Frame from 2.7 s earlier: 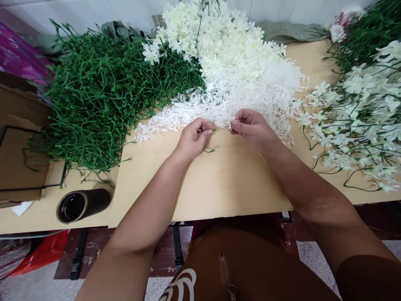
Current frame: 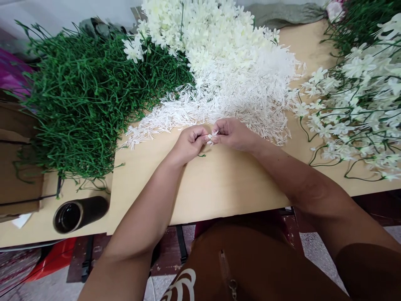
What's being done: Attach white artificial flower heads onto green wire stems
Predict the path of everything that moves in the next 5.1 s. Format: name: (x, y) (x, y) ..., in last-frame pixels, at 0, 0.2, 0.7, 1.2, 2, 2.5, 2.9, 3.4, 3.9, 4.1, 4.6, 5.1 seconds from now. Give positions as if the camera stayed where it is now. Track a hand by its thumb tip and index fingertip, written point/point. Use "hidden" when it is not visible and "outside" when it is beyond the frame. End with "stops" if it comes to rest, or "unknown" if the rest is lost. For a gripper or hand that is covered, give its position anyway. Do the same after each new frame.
forked green wire stem: (200, 154) (199, 155) (200, 152) (202, 151) (206, 148) (207, 147) (204, 151) (206, 147) stops
white flower head: (212, 137) (212, 136) (214, 131) (213, 129) (211, 132) (209, 132) (223, 140) (230, 147) stops
white flower head: hidden hidden hidden hidden hidden hidden hidden hidden hidden (204, 78) (199, 123) (197, 121)
left hand: (216, 136)/(205, 144) (215, 135)/(205, 143) (217, 134)/(209, 144) (216, 130)/(207, 142) (216, 126)/(206, 140) (214, 124)/(205, 139) (218, 130)/(211, 143) (213, 130)/(212, 139) (211, 130)/(212, 140) (210, 128)/(212, 135) (210, 124)/(206, 120) (206, 118)/(202, 130)
right hand: (204, 145)/(214, 137) (204, 144)/(213, 136) (210, 134)/(214, 132) (212, 134)/(215, 131) (209, 137)/(213, 133) (202, 138)/(213, 132) (223, 149)/(227, 143) (220, 101)/(217, 103) (206, 81)/(200, 84) (205, 77)/(201, 78) (204, 120)/(206, 119) (204, 103)/(204, 101)

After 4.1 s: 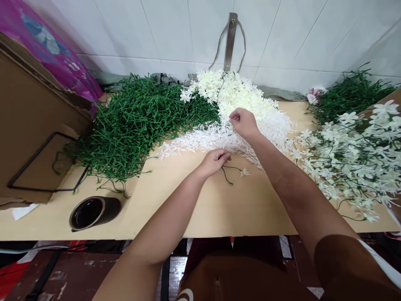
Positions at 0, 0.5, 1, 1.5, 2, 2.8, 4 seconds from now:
white flower head: (231, 121) (224, 150) (222, 148) stops
left hand: (230, 155)/(230, 160) (232, 151)/(228, 148) (230, 147)/(224, 155) (229, 147)/(225, 156) (229, 148)/(222, 158) (226, 146)/(220, 157) (230, 147)/(223, 156)
right hand: (231, 121)/(228, 121) (229, 148)/(231, 148) (226, 136)/(226, 135) (227, 137)/(228, 135) (231, 131)/(233, 131) (236, 132)/(237, 128) (221, 142)/(222, 144)

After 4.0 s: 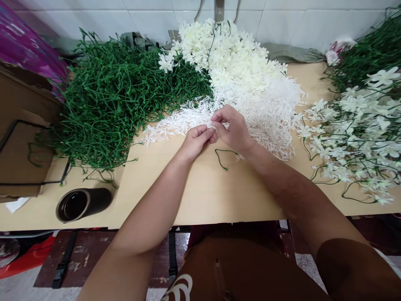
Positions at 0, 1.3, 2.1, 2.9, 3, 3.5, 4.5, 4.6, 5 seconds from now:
forked green wire stem: (217, 153) (218, 155) (228, 152) (215, 140) (214, 153) stops
white flower head: (239, 156) (241, 156) (242, 147) (208, 150) (229, 153) (223, 154) (227, 154) stops
white flower head: (212, 127) (235, 124) (239, 127) (232, 133) (232, 134) (230, 134) (225, 139) stops
left hand: (221, 128)/(215, 139) (225, 159)/(220, 157) (233, 159)/(231, 162) (229, 134)/(221, 140) (230, 135)/(221, 141) (228, 135)/(220, 142) (225, 134)/(216, 143) stops
right hand: (212, 122)/(213, 125) (232, 124)/(236, 122) (235, 127)/(239, 123) (233, 134)/(233, 129) (234, 135)/(232, 129) (231, 135)/(231, 130) (221, 141)/(227, 138) (221, 141)/(227, 138) (222, 145)/(227, 139)

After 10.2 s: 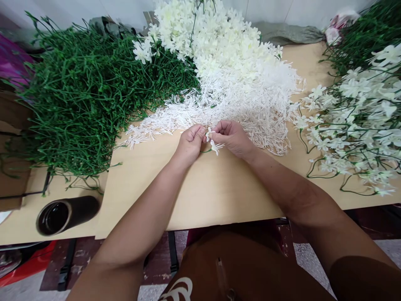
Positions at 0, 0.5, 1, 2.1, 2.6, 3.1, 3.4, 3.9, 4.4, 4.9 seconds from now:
white flower head: (216, 147) (219, 148) (218, 148) (213, 160) hidden hidden hidden hidden hidden hidden
forked green wire stem: hidden hidden hidden hidden hidden hidden (196, 90) (213, 88) (208, 118) (203, 137)
left hand: (213, 125)/(201, 140) (213, 127)/(204, 142) (213, 124)/(205, 141) (217, 128)/(206, 141) (217, 133)/(212, 143) (215, 133)/(212, 143) (214, 134)/(212, 144) (216, 131)/(214, 136) (204, 118)/(212, 123) (212, 126)/(211, 130)
right hand: (202, 138)/(214, 136) (203, 139)/(215, 137) (204, 137)/(215, 135) (214, 140)/(222, 137) outside/(399, 61) (209, 93)/(204, 88) (200, 94)/(197, 89) (221, 72)/(223, 70) (216, 116)/(223, 113) (220, 144)/(222, 142)

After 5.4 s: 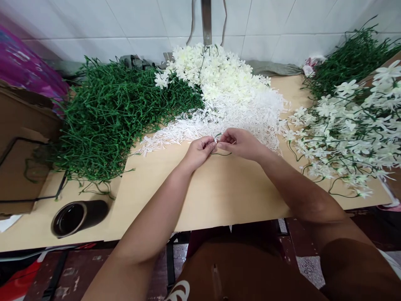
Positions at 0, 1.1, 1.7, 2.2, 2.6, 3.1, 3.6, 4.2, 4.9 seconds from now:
forked green wire stem: (215, 150) (211, 163) stops
left hand: (221, 143)/(214, 149) (220, 145)/(220, 152) (215, 135)/(214, 143) (217, 135)/(211, 140) (220, 138)/(214, 143) (221, 139)/(212, 140) (221, 141)/(213, 140) (221, 141)/(212, 138) (223, 144)/(214, 139)
right hand: (215, 149)/(222, 146) (227, 120)/(220, 116) (219, 134)/(216, 137) (222, 139)/(218, 140) (221, 144)/(214, 142) (221, 130)/(224, 132) (220, 138)/(221, 139) (219, 140)/(219, 142) (218, 140)/(219, 142)

